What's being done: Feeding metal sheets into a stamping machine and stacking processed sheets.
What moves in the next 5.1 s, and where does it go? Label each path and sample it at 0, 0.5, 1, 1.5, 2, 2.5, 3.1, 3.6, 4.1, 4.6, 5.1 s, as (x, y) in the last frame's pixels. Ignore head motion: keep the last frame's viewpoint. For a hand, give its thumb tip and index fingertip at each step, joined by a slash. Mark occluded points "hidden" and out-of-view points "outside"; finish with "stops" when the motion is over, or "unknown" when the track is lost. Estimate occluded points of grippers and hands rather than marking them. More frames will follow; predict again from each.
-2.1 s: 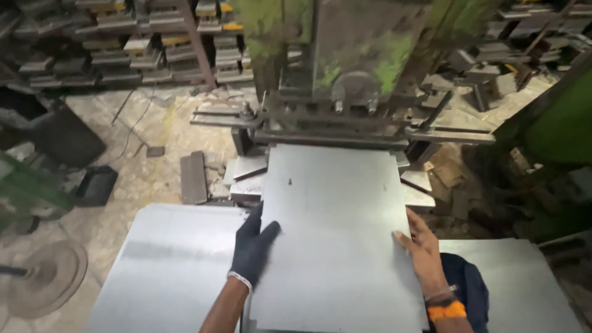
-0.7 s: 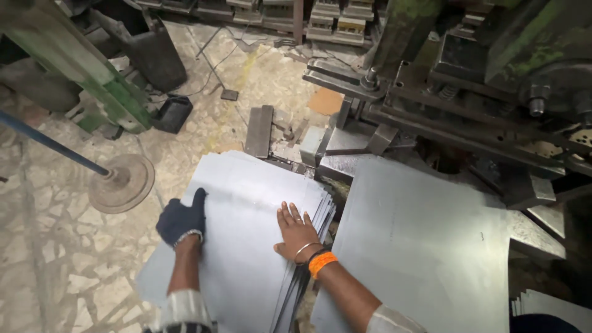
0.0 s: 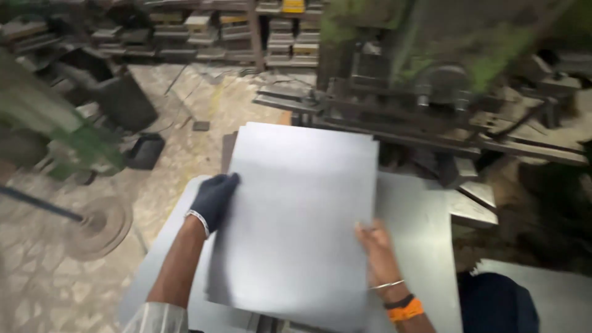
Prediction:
notched grey metal sheet: (298, 222) (406, 210) (414, 180) (414, 178) (404, 187) (401, 233) (380, 261) (393, 289) stops
notched grey metal sheet: hidden (242, 230) (242, 230) (242, 230) (242, 230) (242, 230) (242, 230) (242, 230) (189, 269) (285, 237) (399, 216)
left hand: (235, 178)/(238, 186) (349, 196)/(340, 186) (363, 154)/(341, 154) (350, 155)/(340, 148) (349, 154)/(338, 149) (339, 219)/(330, 200) (254, 218)/(255, 204) (238, 229)/(222, 210) (160, 223)/(135, 239) (223, 203)/(215, 199) (358, 204)/(342, 191)
right hand: (361, 232)/(366, 219) (468, 211)/(468, 202) (467, 170)/(470, 165) (468, 165)/(469, 163) (459, 168)/(460, 164) (465, 240)/(471, 219) (319, 227)/(333, 196) (278, 249)/(284, 219) (247, 263)/(255, 241) (336, 228)/(344, 215) (465, 214)/(469, 208)

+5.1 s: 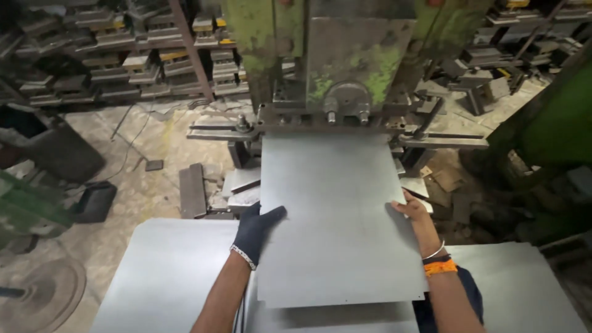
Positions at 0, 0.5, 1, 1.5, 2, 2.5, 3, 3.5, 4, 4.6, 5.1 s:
notched grey metal sheet: (335, 217) (331, 186) (339, 184) (334, 187) (328, 266) (363, 290) stops
notched grey metal sheet: (176, 276) (176, 276) (176, 276) (176, 276) (176, 276) (176, 276) (167, 306) (253, 273) (342, 214) (340, 192) (344, 194)
left hand: (291, 213)/(278, 203) (279, 180)/(267, 173) (290, 173)/(269, 173) (282, 178)/(275, 171) (273, 274)/(259, 238) (150, 246)/(133, 234) (160, 273)/(130, 266) (177, 273)/(174, 261) (281, 197)/(274, 188) (295, 165)/(285, 166) (299, 171)/(284, 176)
right hand: (392, 204)/(395, 198) (383, 168)/(386, 163) (381, 166)/(382, 160) (379, 166)/(380, 163) (387, 255)/(393, 228) (221, 278)/(227, 258) (204, 308)/(230, 292) (311, 231)/(318, 217) (396, 185)/(399, 178) (390, 166)/(392, 166) (391, 166)/(393, 164)

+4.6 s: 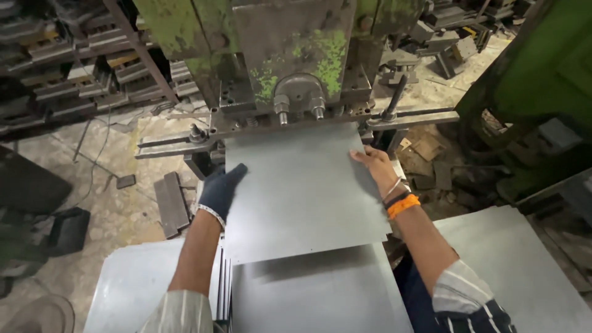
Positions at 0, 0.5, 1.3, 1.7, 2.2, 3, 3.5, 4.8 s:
notched grey metal sheet: (301, 190) (305, 191) (303, 196) (305, 200) (305, 275) stops
notched grey metal sheet: (148, 287) (148, 287) (148, 287) (148, 287) (148, 287) outside outside (300, 185)
left hand: (249, 168)/(240, 170) (255, 173)/(242, 180) (249, 170)/(238, 172) (248, 175)/(231, 169) (207, 260)/(203, 247) (132, 302)/(93, 308) (129, 300)/(100, 308) (241, 172)/(238, 171)
right hand: (353, 153)/(356, 152) (352, 154)/(355, 151) (348, 156)/(352, 156) (356, 166)/(358, 149) (346, 242)/(344, 217) (183, 327)/(203, 320) outside/(202, 310) (349, 159)/(352, 149)

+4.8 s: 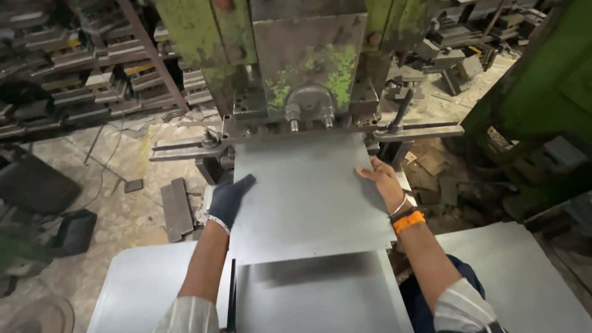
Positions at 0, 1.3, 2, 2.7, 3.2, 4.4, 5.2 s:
notched grey metal sheet: (308, 194) (309, 197) (281, 301) stops
notched grey metal sheet: (153, 287) (153, 287) (153, 287) outside (282, 260) (316, 202) (307, 210)
left hand: (249, 179)/(246, 178) (261, 172)/(243, 176) (193, 271)/(183, 255) (42, 306)/(37, 330) (187, 252)/(203, 250) (261, 191)/(250, 191) (262, 187)/(248, 192)
right hand: (358, 170)/(360, 160) (359, 168)/(364, 156) (329, 258)/(327, 230) (186, 326)/(193, 291) (349, 239)/(352, 217) (370, 169)/(371, 162) (359, 173)/(360, 170)

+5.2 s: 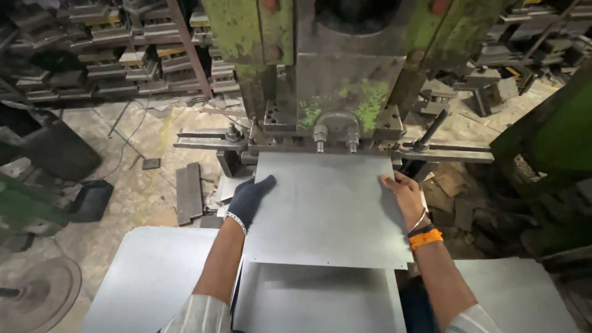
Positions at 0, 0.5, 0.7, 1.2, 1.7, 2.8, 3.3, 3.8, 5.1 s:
notched grey metal sheet: (326, 207) (325, 244) (320, 290) (323, 302) (323, 302) (323, 302) (323, 302) (323, 302) hidden
notched grey metal sheet: (165, 279) (165, 279) (165, 279) (165, 279) (133, 327) (331, 203) (332, 203) (329, 205) (306, 294)
left hand: (283, 178)/(268, 181) (271, 240)/(255, 216) (253, 292)/(246, 257) (160, 255)/(136, 245) (73, 263)/(67, 286) (283, 180)/(266, 174) (273, 177)/(265, 177) (277, 175)/(266, 179) (222, 243)/(221, 234)
right hand: (382, 177)/(383, 174) (385, 229)/(395, 202) (383, 279)/(388, 246) (217, 285)/(214, 261) (202, 303)/(218, 276) (387, 185)/(388, 175) (385, 179)/(386, 175) (383, 183)/(384, 176) (329, 259)/(330, 235)

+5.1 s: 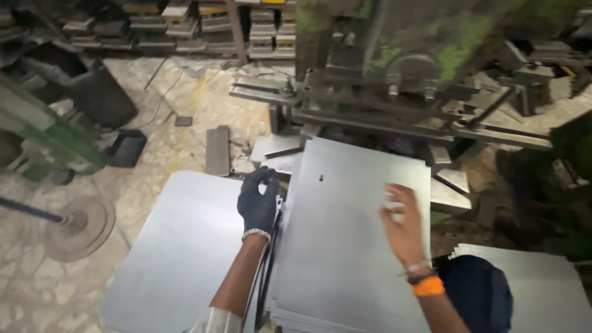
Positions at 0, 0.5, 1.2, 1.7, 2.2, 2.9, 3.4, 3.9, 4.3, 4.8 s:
notched grey metal sheet: (194, 254) (196, 257) (300, 215) (381, 178) (386, 168) (380, 175) (354, 248) (359, 245) stops
notched grey metal sheet: hidden hidden hidden (215, 223) (215, 223) (215, 223) (215, 223) (202, 260) (182, 245) (343, 222)
left hand: (273, 184)/(273, 176) (174, 203)/(142, 213) (227, 189)/(229, 186) (321, 168)/(310, 160) (332, 147)/(320, 142) (331, 149)/(317, 137) (282, 228)/(278, 203) (175, 211)/(143, 219) (134, 199)/(131, 200) (260, 196)/(267, 188)
right hand: (376, 212)/(381, 189) (247, 231)/(256, 208) (363, 202)/(371, 187) (438, 165)/(440, 154) (441, 149)/(443, 142) (441, 157)/(446, 144) (417, 232)/(422, 210) (248, 238)/(251, 224) (250, 241)/(262, 222) (411, 231)/(412, 213)

